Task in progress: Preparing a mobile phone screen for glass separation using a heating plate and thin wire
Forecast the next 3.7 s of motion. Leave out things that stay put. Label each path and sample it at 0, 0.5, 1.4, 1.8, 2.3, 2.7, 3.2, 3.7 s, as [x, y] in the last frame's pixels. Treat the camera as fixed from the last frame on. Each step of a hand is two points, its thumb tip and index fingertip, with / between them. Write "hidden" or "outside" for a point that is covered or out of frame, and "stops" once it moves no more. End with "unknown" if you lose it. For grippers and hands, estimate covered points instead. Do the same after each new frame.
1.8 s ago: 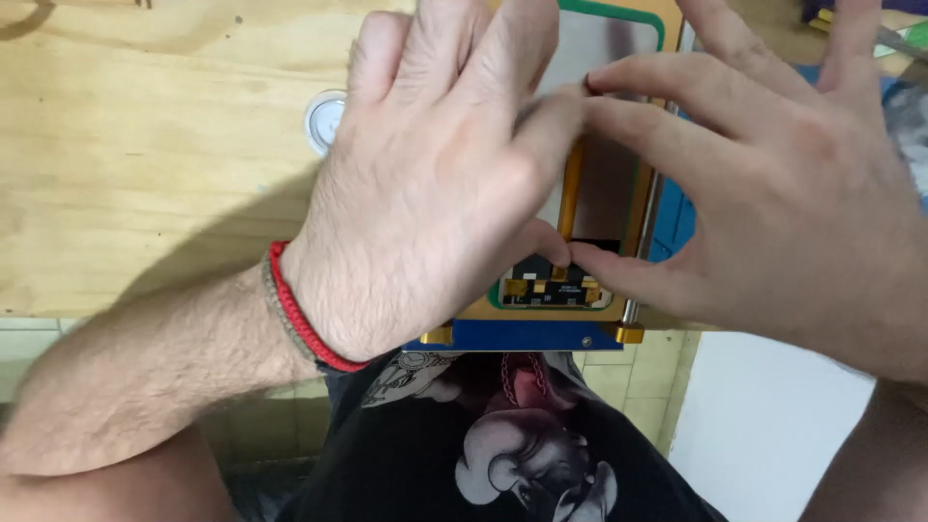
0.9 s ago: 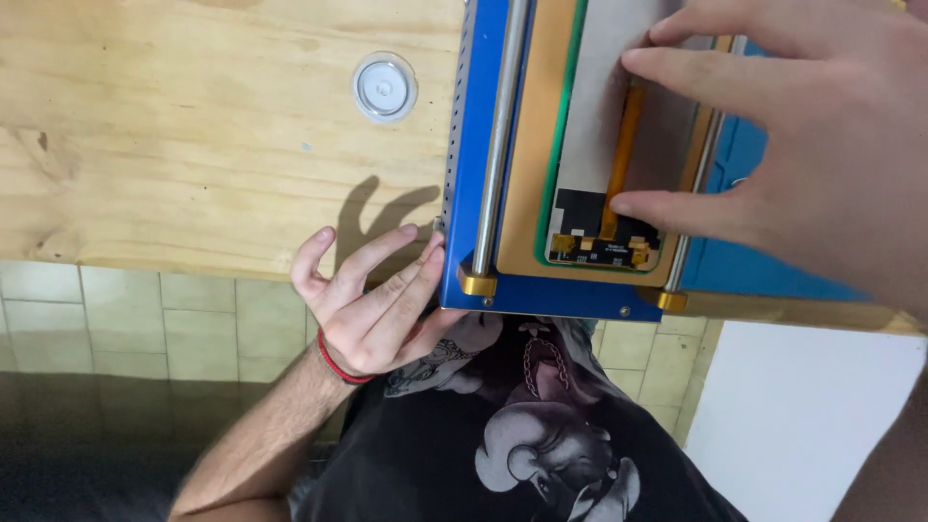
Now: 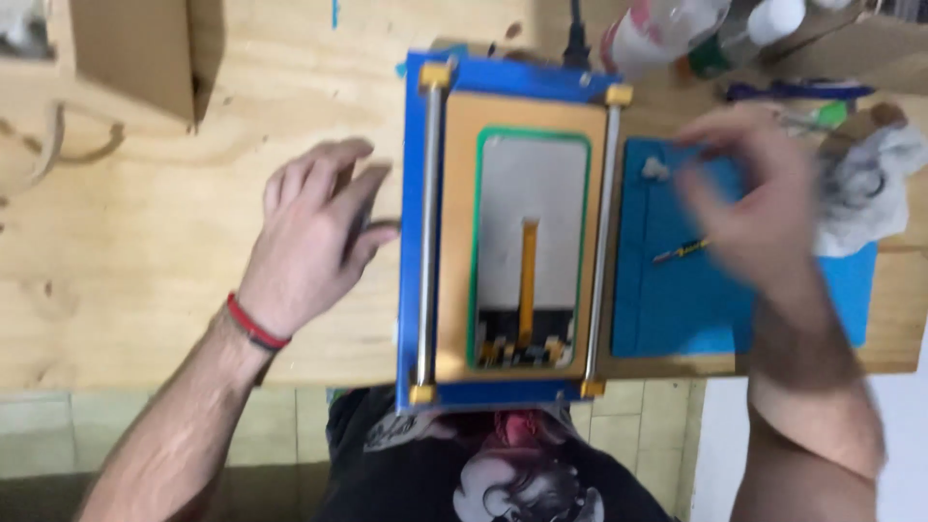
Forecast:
left hand: [403, 233]/[386, 169] [352, 209]/[344, 209] [286, 242]/[252, 249] [253, 302]/[260, 310] [274, 309]/[276, 313] [291, 340]/[295, 321] [271, 407]/[253, 387] unknown
right hand: [682, 162]/[677, 140] [604, 204]/[603, 183] [670, 215]/[660, 231] [684, 245]/[667, 257] [686, 250]/[690, 259] [704, 246]/[692, 243] [704, 245]/[693, 244] [706, 246]/[693, 229]

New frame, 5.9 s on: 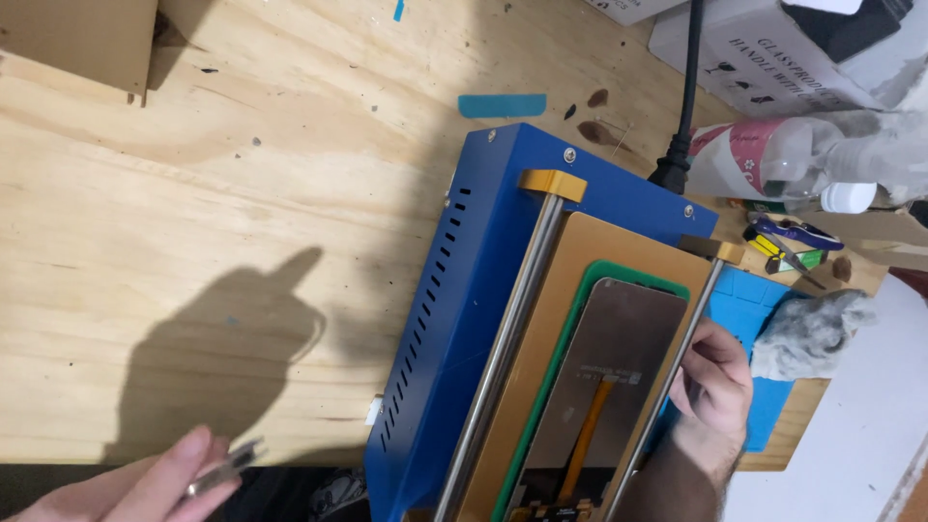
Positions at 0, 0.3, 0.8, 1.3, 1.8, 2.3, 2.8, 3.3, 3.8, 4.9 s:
clear round wire spool: [225, 468] [241, 448] [281, 456] [291, 482] [269, 409] [318, 405] [319, 440] [329, 450] [339, 460] hidden
left hand: outside/[263, 447] [214, 475]/[252, 416] outside/[274, 457] [285, 472]/[316, 464] [271, 394]/[294, 371] [284, 404]/[305, 354] [341, 409]/[354, 397] [384, 415]/[381, 405] [339, 428]/[354, 428] [289, 279]/[284, 272]
right hand: [684, 350]/[678, 348] [683, 353]/[678, 350] [683, 354]/[680, 352] [696, 367]/[677, 376] [702, 395]/[686, 393] [705, 388]/[687, 394] [716, 392]/[699, 395] [723, 389]/[706, 394] [729, 383]/[713, 391] [696, 366]/[690, 383]

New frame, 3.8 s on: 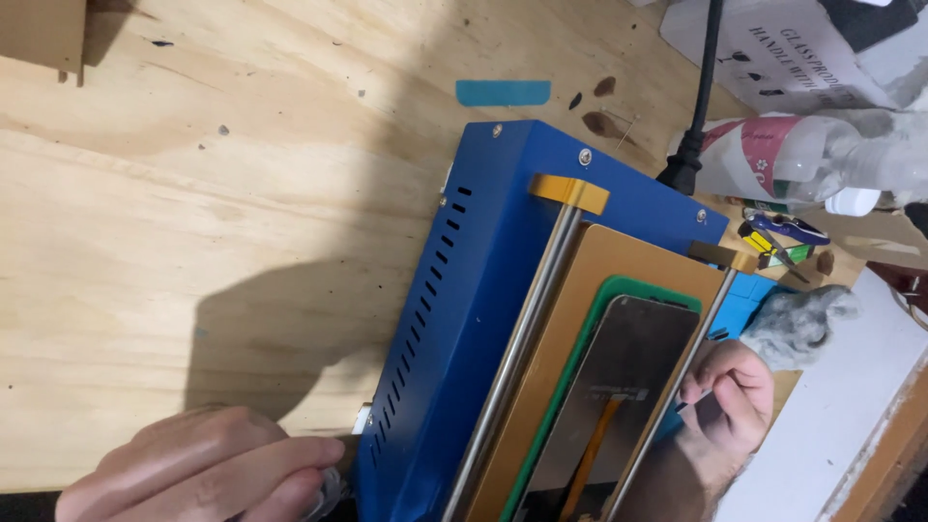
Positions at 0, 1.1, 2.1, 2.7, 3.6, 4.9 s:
clear round wire spool: [325, 490] hidden [237, 286] stops
left hand: [324, 452]/[340, 450] [262, 283]/[256, 274] outside/[660, 491] [649, 466]/[634, 413] [667, 477]/[663, 480] [672, 458]/[667, 461]
right hand: [722, 379]/[705, 386] [690, 362]/[682, 378] [714, 363]/[694, 360] [726, 354]/[709, 354] stops

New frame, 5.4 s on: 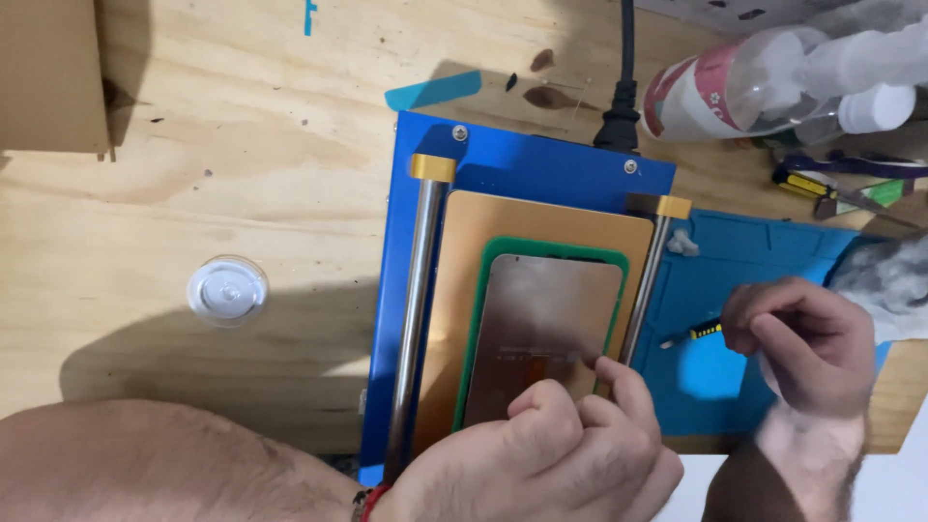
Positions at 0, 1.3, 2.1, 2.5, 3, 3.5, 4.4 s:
small metal wire handle: hidden hidden hidden [844, 396] [781, 448] [708, 509] hidden
left hand: [562, 398]/[620, 422] [594, 429]/[604, 429] [610, 431]/[599, 429] [609, 430]/[598, 433] outside outside/[745, 491] [754, 421]/[748, 372]
right hand: [759, 317]/[746, 327] [772, 332]/[759, 337] [793, 340]/[780, 351] [868, 365]/[848, 377] outside [712, 495]/[716, 505] [763, 399]/[743, 364]

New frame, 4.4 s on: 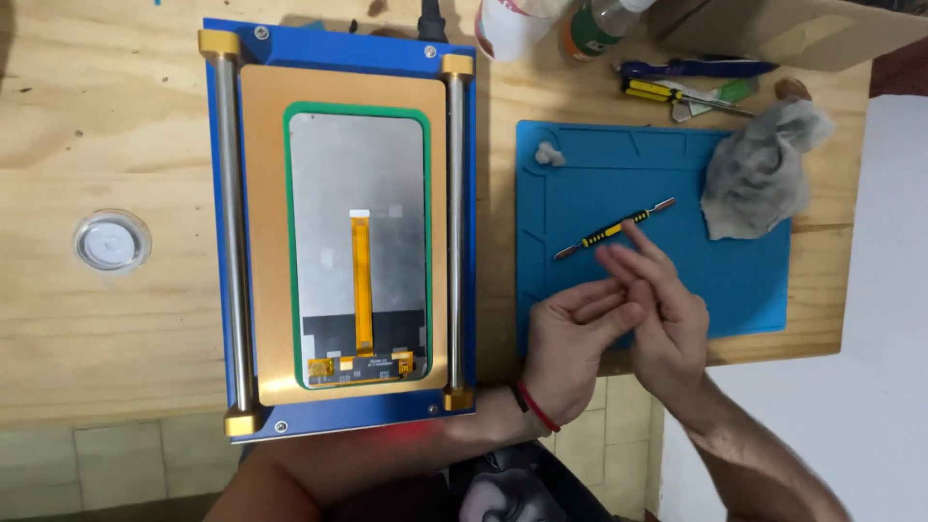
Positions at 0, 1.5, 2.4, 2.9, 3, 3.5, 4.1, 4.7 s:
long yellow-handled screwdriver: [682, 96] [860, 299] [815, 270] [759, 255] [765, 242] [801, 246] [925, 250] [680, 319]
left hand: [641, 308]/[635, 270] [619, 307]/[620, 300] [619, 306]/[619, 307] [616, 303]/[620, 307] [616, 304]/[621, 308] [616, 306]/[621, 309] [617, 309]/[623, 309] [621, 313]/[621, 320]
right hand: [635, 279]/[612, 251] outside/[884, 276] [877, 279]/[900, 236] [788, 264]/[809, 225] [791, 242]/[804, 208] [857, 224]/[846, 202] [775, 246]/[773, 214] [631, 311]/[629, 305]

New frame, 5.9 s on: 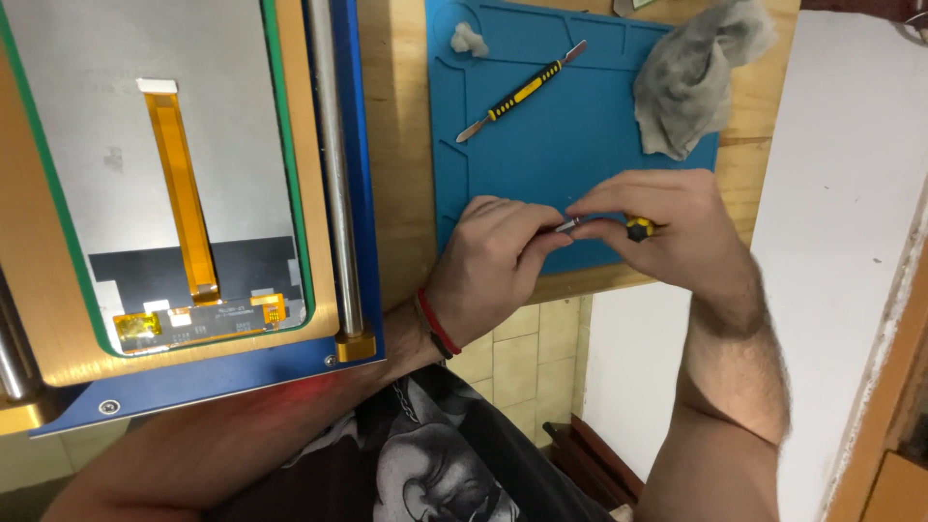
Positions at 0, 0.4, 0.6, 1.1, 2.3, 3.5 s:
long yellow-handled screwdriver: [641, 228] [641, 235] [681, 209] [644, 231] [651, 235] [659, 161]
small metal wire handle: [566, 226] [564, 227] [567, 216] [562, 224] [515, 210] [500, 218]
left hand: [568, 236]/[562, 232] [565, 236]/[566, 227] [556, 227]/[562, 230] [564, 238]/[566, 228] [571, 234]/[515, 243] [557, 234]/[497, 252]
right hand: [571, 236]/[569, 216] [585, 224]/[572, 219] [632, 182]/[613, 192] [588, 212]/[576, 216] [577, 210]/[571, 208] [595, 150]/[601, 149]

